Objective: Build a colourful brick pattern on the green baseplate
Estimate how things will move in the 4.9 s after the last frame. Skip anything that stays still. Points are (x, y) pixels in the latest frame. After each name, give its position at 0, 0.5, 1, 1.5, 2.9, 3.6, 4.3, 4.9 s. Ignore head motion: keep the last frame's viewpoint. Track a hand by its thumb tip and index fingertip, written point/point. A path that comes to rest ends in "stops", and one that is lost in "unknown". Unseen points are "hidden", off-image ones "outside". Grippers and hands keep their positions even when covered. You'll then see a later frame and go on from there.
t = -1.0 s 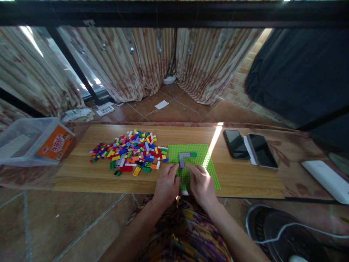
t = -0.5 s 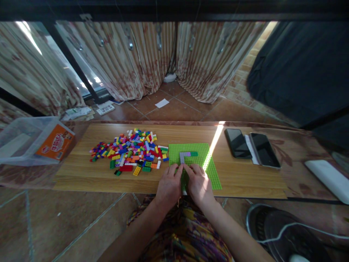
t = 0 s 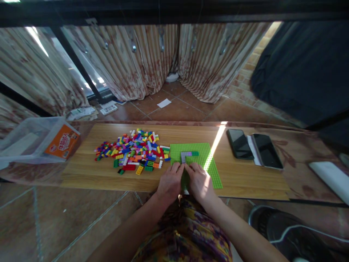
yellow brick: (140, 170) (140, 170) (140, 170) (140, 170) (187, 163) stops
left hand: (181, 175)/(184, 166) (171, 173)/(176, 161) (175, 172)/(184, 162) (140, 176)/(137, 168) (178, 168)/(180, 159) (181, 174)/(187, 163) stops
right hand: (189, 173)/(183, 167) (198, 177)/(189, 166) (199, 185)/(191, 180) (188, 190)/(183, 188) (190, 163)/(189, 161) (190, 164)/(188, 161) (205, 162)/(206, 153) (195, 163)/(193, 157)

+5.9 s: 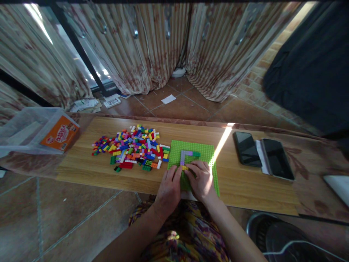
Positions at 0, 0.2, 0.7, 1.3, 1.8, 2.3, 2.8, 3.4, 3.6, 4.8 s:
orange brick: (154, 165) (154, 165) (154, 165) (154, 165) (154, 165) (154, 165) (154, 165) (154, 165) (154, 165) (175, 181)
left hand: (178, 180)/(182, 167) (176, 179)/(178, 167) (175, 180)/(181, 167) (177, 179)/(183, 168) (173, 179)/(183, 165) (178, 178)/(186, 166) (182, 178)/(188, 167) (176, 185)/(178, 175) (172, 190)/(176, 180) (147, 172)/(144, 162)
right hand: (186, 169)/(185, 167) (186, 169)/(185, 167) (186, 169)/(184, 167) (185, 168)/(183, 167) (189, 168)/(187, 164) (208, 171)/(203, 167) (206, 173)/(201, 169) (209, 188)/(208, 180) (205, 186)/(204, 179) (176, 183)/(174, 178)

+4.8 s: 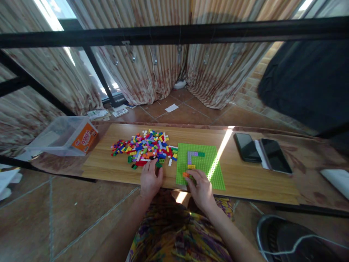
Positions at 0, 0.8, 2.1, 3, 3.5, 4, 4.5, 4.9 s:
dark green brick: (159, 165) (169, 170) (198, 167) stops
orange brick: (186, 175) hidden (167, 169) stops
left hand: (160, 168)/(158, 160) (171, 173)/(168, 166) (188, 174)/(192, 164) (190, 175)/(196, 167) (191, 178)/(196, 165) (209, 186)/(203, 169) (209, 186)/(203, 169) (181, 197)/(185, 182)
right hand: (186, 176)/(184, 173) (175, 179)/(171, 169) (201, 168)/(199, 165) (200, 168)/(199, 164) (225, 179)/(221, 177) (219, 183)/(216, 181) (216, 185)/(212, 182) (204, 198)/(200, 195)

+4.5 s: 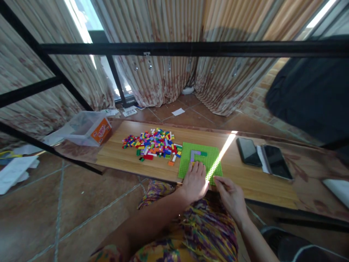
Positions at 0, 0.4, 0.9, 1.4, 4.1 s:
left hand: (210, 182)/(205, 167) (182, 189)/(187, 176) (148, 171)/(146, 161) (147, 167)/(144, 157) (160, 203)/(176, 199)
right hand: (216, 181)/(213, 180) (204, 192)/(200, 190) (183, 203)/(178, 203) (184, 205)/(179, 206) (184, 203)/(180, 205)

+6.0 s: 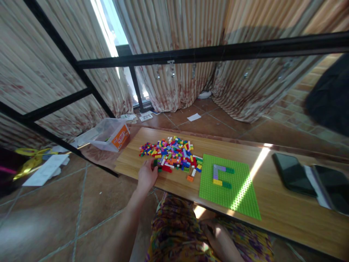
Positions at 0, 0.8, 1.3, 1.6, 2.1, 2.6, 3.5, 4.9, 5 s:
blue brick: hidden hidden (225, 198) (237, 192) (231, 182) (231, 180) stops
left hand: (155, 167)/(155, 160) (161, 155)/(163, 152) (228, 201)/(226, 199) (235, 195)/(235, 194) (219, 189)/(223, 181) (233, 197)/(235, 183) (229, 190)/(235, 183) (232, 189)/(233, 187) (229, 188)/(235, 185)
right hand: (205, 225)/(199, 229) (202, 223)/(199, 228) (227, 207)/(228, 193) (242, 198)/(239, 189) (235, 187)/(234, 179) (236, 187)/(234, 178) (236, 186)/(234, 178) (236, 188)/(235, 179) (241, 186)/(239, 178)

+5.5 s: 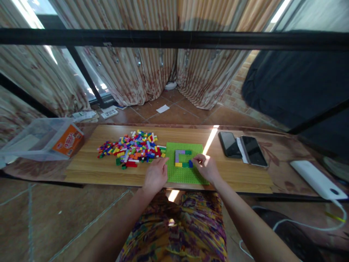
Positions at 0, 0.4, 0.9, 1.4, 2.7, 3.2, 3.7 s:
left hand: (165, 165)/(170, 160) (173, 171)/(177, 163) (175, 172)/(179, 164) (165, 175)/(167, 166) (131, 156)/(131, 152) (134, 155)/(136, 154) (124, 161)/(120, 154)
right hand: (193, 160)/(193, 162) (188, 161)/(195, 165) (186, 162)/(195, 165) (195, 153)/(198, 163) (158, 170)/(156, 170) (162, 174)/(159, 174) (150, 152)/(150, 151)

